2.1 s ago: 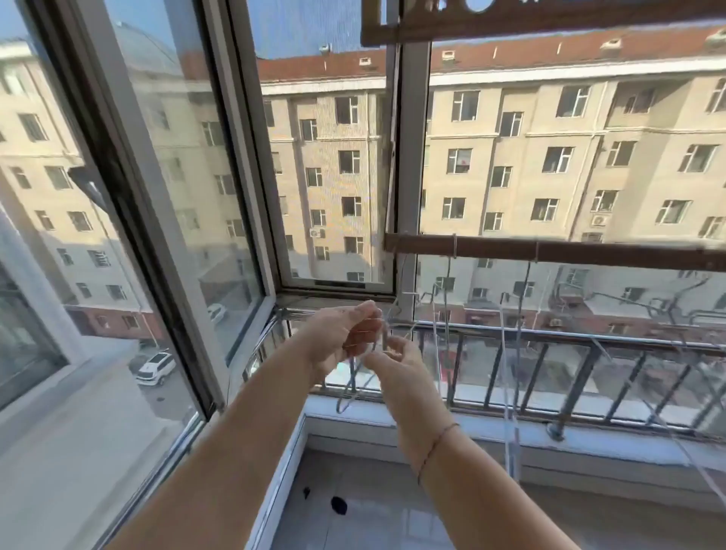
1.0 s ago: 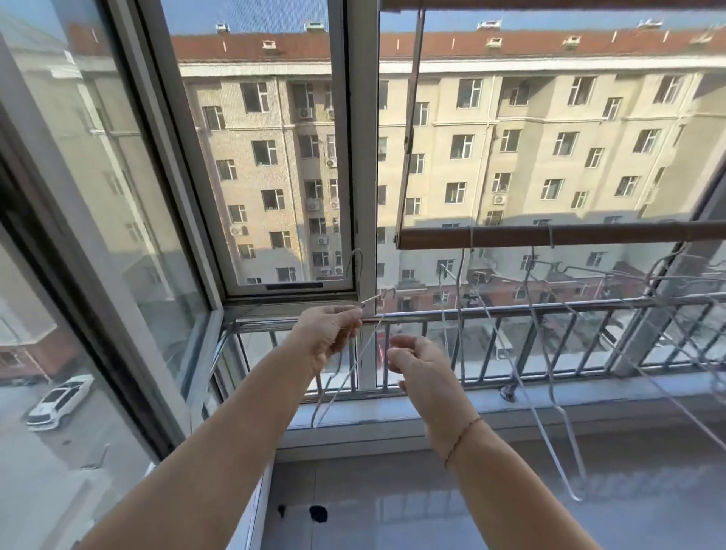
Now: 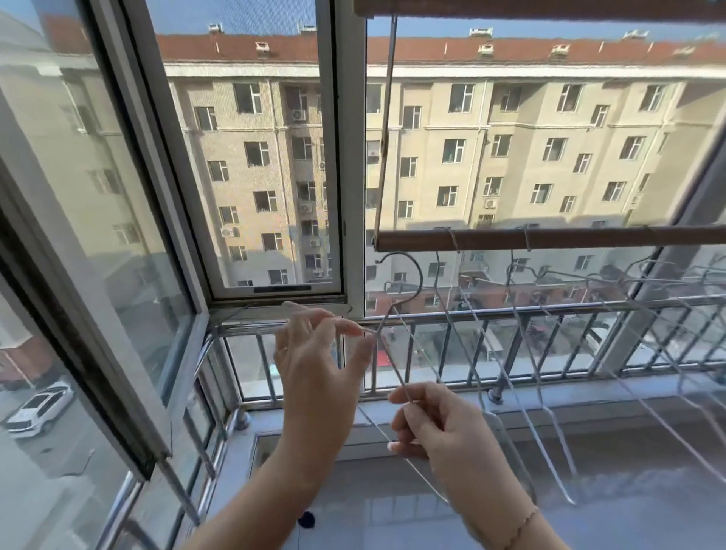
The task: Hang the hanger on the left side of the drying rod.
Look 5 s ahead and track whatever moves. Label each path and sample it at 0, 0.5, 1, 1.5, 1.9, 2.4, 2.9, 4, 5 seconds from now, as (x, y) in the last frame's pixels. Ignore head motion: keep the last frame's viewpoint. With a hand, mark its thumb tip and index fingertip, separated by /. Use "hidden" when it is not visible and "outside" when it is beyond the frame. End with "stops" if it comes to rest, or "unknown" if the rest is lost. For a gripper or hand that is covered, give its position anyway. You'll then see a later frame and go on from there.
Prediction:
white wire hanger: (374, 380) (414, 355) (395, 363) (358, 366) (378, 359) (390, 337) stops
white wire hanger: (465, 340) (465, 340) (465, 340) (465, 340) (467, 370) (481, 360) (458, 378) (480, 454) (497, 377)
left hand: (377, 333)/(362, 332) (410, 312)/(410, 309) (401, 331)/(400, 324) (368, 328)/(369, 321) (387, 304)/(381, 298) (464, 321)/(461, 313) (451, 347)/(449, 335) (471, 415)/(469, 415) (479, 296)/(486, 300)
right hand: (405, 406)/(386, 406) (409, 354)/(395, 347) (398, 369)/(387, 358) (455, 378)/(460, 362) (456, 377)/(448, 373) (469, 368)/(456, 367) (476, 360)/(461, 364) (476, 420)/(467, 415) (492, 346)/(479, 350)

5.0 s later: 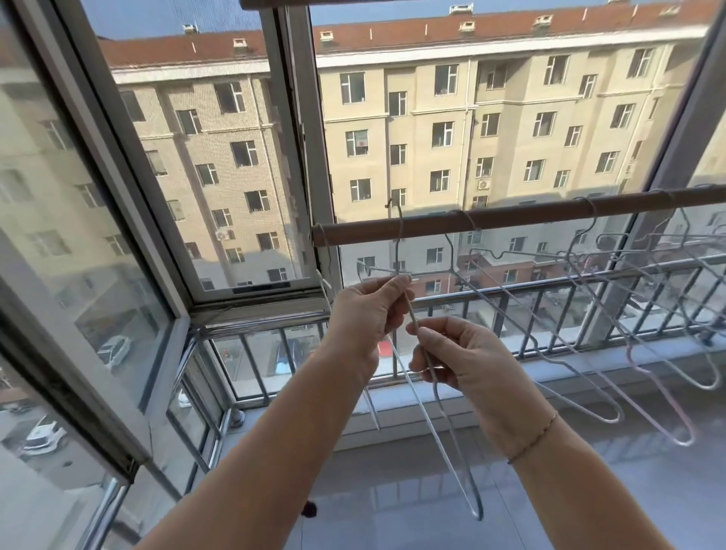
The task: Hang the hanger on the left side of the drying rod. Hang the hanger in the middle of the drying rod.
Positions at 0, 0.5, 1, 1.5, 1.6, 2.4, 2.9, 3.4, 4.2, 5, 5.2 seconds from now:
white wire hanger: (420, 357) (391, 349) (382, 332) stops
white wire hanger: (499, 329) (499, 329) (478, 341) (510, 352) (510, 376) (503, 429) (521, 389) (534, 395) (488, 348) (445, 333) (445, 333)
left hand: (408, 280)/(416, 283) (392, 285)/(382, 280) (465, 302)/(469, 303) (485, 302)/(496, 307) (490, 326)/(497, 329) (477, 401)/(486, 399) (527, 367)/(536, 374) (515, 317)/(521, 320) (477, 287)/(483, 283) (571, 263)/(552, 256) (639, 229)/(630, 218)
right hand: (416, 328)/(406, 332) (434, 331)/(427, 322) (465, 366)/(462, 366) (498, 357)/(493, 369) (506, 374)/(498, 385) (524, 383)/(525, 388) (530, 388)/(523, 388) (549, 380)/(540, 364) (494, 331)/(487, 320) (627, 300)/(624, 284) (683, 287)/(675, 271)

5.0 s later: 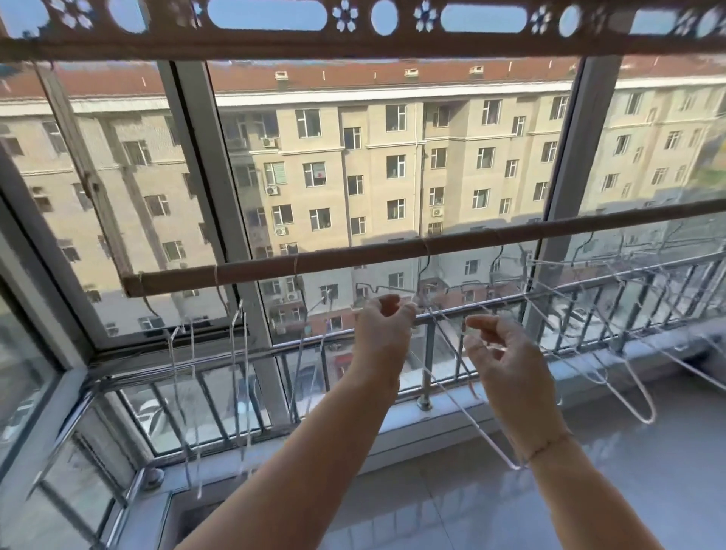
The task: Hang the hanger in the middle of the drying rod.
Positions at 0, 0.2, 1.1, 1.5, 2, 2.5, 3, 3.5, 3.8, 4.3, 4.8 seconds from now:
pale wire hanger: hidden (599, 309) (569, 289) (580, 329) (575, 366) (593, 399) (631, 330) (589, 305) (563, 316) (532, 325) (505, 321)
left hand: (413, 301)/(405, 293) (467, 267)/(461, 256) (555, 276)/(569, 272) (552, 298)/(560, 297) (570, 354)/(586, 350) (563, 373)/(585, 376) (644, 305)/(646, 326) (580, 257)/(593, 270) (555, 276)/(574, 284) (555, 287)/(519, 293) (691, 263)/(652, 236)
right hand: (467, 334)/(465, 319) (519, 318)/(513, 303) (558, 293)/(548, 292) (578, 316)/(566, 324) (582, 335)/(574, 324) (608, 374)/(603, 378) (642, 330)/(635, 332) (596, 286)/(590, 285) (576, 303)/(576, 300) (568, 317)/(548, 314) (681, 274)/(665, 261)

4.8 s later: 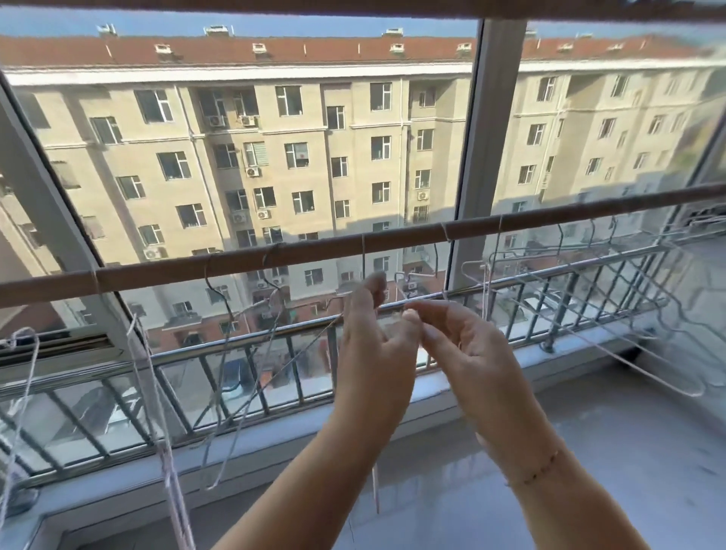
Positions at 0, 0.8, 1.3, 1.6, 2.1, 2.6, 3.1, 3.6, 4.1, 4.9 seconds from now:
pink wire hanger: (448, 329) (475, 349) (442, 353) (413, 425) (440, 471) (490, 472) (474, 426) (461, 350) (458, 348) (525, 332)
left hand: (417, 309)/(395, 267) (451, 304)/(468, 292) (431, 317)/(444, 307) (422, 387)/(432, 370) (426, 446)/(431, 448) (471, 427)/(464, 429) (470, 364)/(478, 357) (444, 273)/(457, 277) (436, 284)/(404, 262) (591, 279)/(602, 281)
right hand: (413, 322)/(400, 304) (469, 372)/(461, 365) (447, 347)/(435, 334) (433, 395)/(430, 367) (453, 446)/(448, 444) (481, 462)/(474, 468) (479, 431)/(462, 422) (451, 325)/(440, 320) (482, 324)/(469, 310) (603, 316)/(591, 306)

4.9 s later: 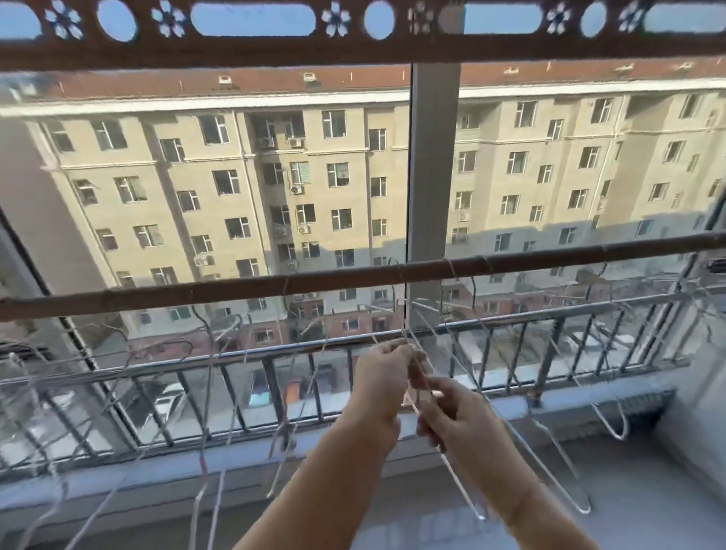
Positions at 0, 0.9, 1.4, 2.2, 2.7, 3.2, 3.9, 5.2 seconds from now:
pink wire hanger: (429, 386) (384, 486) (375, 515) (378, 410) (352, 410) (348, 377) stops
pale green wire hanger: (505, 380) (505, 380) (505, 380) (505, 380) (505, 380) (458, 384) (411, 391) (433, 475)
left hand: (412, 354)/(425, 357) (359, 476)/(374, 467) (345, 462)/(351, 475) (362, 331)/(376, 327) (339, 342)/(323, 326) (449, 343)/(458, 348) (414, 353)/(425, 350) (433, 461)/(434, 474)
right hand: (422, 401)/(408, 386) (393, 466)/(393, 418) (415, 508)/(407, 520) (362, 363)/(352, 358) (342, 373)/(334, 374) (461, 387)/(468, 359) (430, 382)/(419, 382) (450, 485)/(441, 494)

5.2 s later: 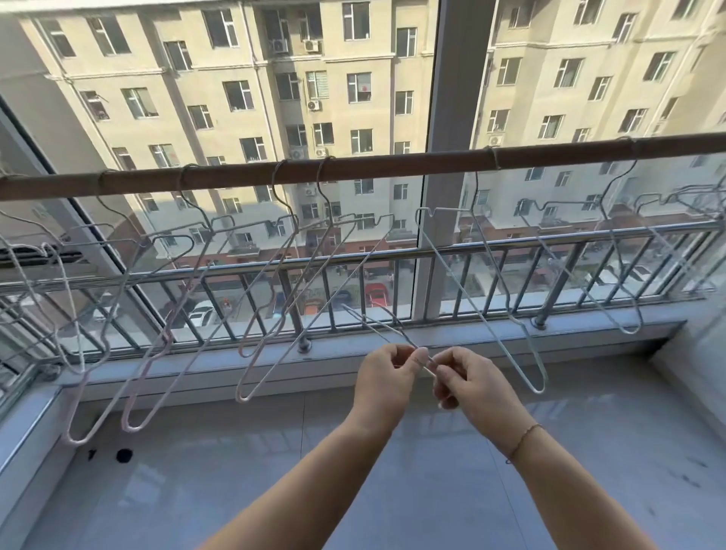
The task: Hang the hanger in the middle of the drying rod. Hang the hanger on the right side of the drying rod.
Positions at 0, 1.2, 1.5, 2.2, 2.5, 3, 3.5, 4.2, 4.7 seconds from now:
pale green wire hanger: (425, 363) (408, 303) (386, 293) (390, 270) stops
pale green wire hanger: (488, 284) (488, 284) (488, 284) (488, 284) (511, 283) (544, 244) (499, 330) (501, 344) (583, 299)
left hand: (426, 348)/(426, 359) (404, 242)/(421, 243) (376, 236)/(392, 236) (434, 226)/(427, 203) (488, 242)/(502, 245) (504, 201)/(519, 200) (496, 295)/(498, 287) (465, 313)/(477, 308) (568, 268)/(581, 269)
right hand: (439, 369)/(430, 374) (401, 264)/(391, 254) (373, 255)/(364, 247) (471, 238)/(474, 209) (496, 274)/(495, 271) (516, 235)/(506, 230) (521, 278)/(512, 268) (529, 320)/(535, 326) (583, 294)/(578, 289)

